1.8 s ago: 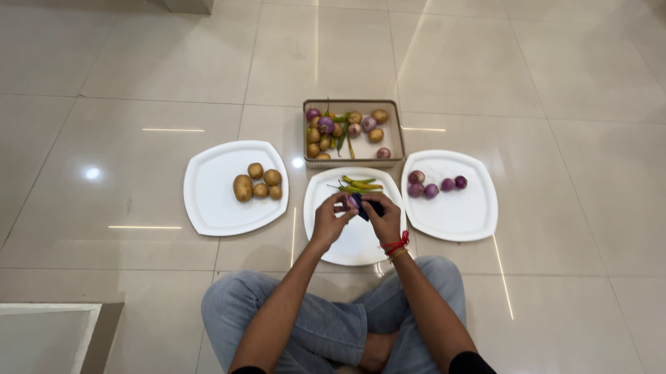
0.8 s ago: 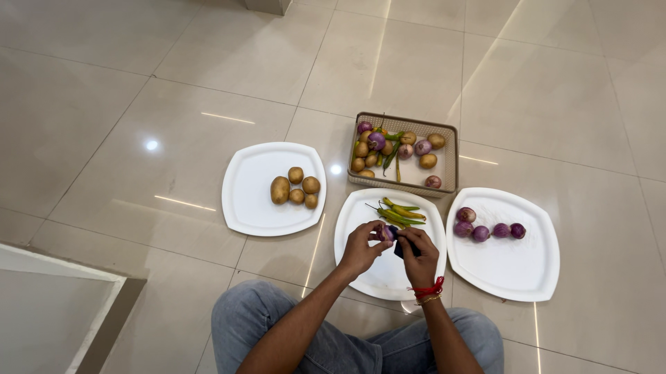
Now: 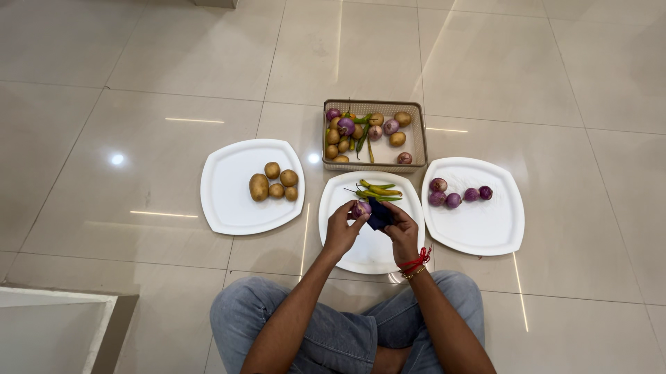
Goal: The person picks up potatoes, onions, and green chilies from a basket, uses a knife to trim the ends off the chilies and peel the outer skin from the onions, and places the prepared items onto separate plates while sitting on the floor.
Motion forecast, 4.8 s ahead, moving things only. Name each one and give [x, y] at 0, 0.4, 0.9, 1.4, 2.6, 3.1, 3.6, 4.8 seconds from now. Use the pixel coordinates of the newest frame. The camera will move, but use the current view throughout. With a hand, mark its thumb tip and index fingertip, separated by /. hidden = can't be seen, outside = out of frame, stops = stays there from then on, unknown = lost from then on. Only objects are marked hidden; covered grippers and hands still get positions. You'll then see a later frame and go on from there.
small dark blue cloth: [380, 215] [384, 221] [385, 228] [379, 222] [375, 229] [371, 235] [369, 233] [377, 228]
right hand: [386, 223]/[385, 205] [391, 217]/[389, 210] [400, 221]/[404, 208] [381, 229]/[380, 225] [382, 228]/[386, 228] [370, 229]/[381, 223] [368, 235]/[372, 225] [388, 213]/[393, 203]

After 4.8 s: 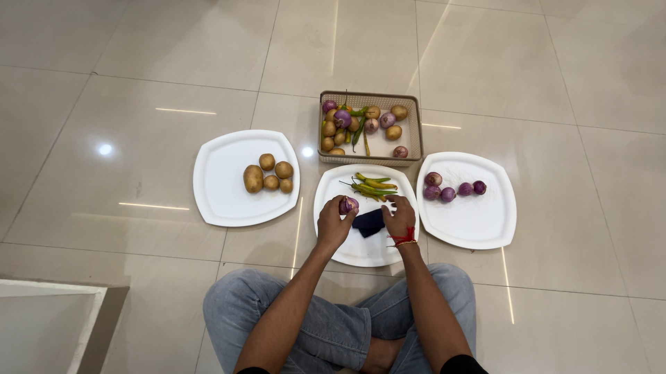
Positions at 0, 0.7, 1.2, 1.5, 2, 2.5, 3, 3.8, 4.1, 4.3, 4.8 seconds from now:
purple onion: [349, 206] [350, 207] [352, 206] [345, 210] [342, 214] [344, 214] [356, 205] stops
small dark blue cloth: [369, 222] [368, 222] [369, 212] [370, 209] [362, 211] [366, 206] [379, 205] [375, 213] stops
left hand: [357, 210]/[345, 198] [359, 212]/[346, 199] [360, 210]/[350, 198] [349, 204]/[349, 201] [358, 214]/[355, 217] [360, 214]/[353, 216] [363, 211]/[353, 191] [366, 219]/[358, 199] [364, 216]/[355, 197] [367, 221]/[360, 201] [365, 221]/[361, 200]
right hand: [381, 207]/[386, 197] [364, 227]/[370, 218] [370, 210]/[371, 201] [373, 209]/[370, 194] [370, 209]/[366, 198] [369, 207]/[368, 199] [377, 204]/[379, 192] [373, 208]/[368, 198] stops

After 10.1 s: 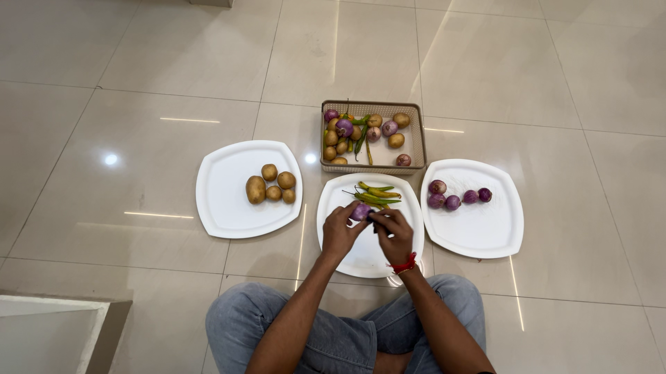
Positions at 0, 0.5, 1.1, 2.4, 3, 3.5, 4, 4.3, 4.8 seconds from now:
purple onion: [360, 212] [360, 213] [372, 220] [368, 219] [362, 214] [366, 218] [365, 213] stops
left hand: [369, 223]/[359, 201] [366, 224]/[361, 201] [374, 233]/[373, 208] [372, 231]/[369, 207] [362, 226]/[361, 202] [368, 230]/[367, 206] [370, 225]/[361, 202] [366, 220]/[360, 195] [364, 221]/[363, 196]
right hand: [376, 222]/[372, 213] [374, 225]/[368, 216] [384, 216]/[381, 208] [379, 217]/[384, 204] [373, 227]/[366, 222] [377, 219]/[375, 210] [377, 218]/[377, 206] [374, 222]/[374, 213] [372, 223]/[371, 215]

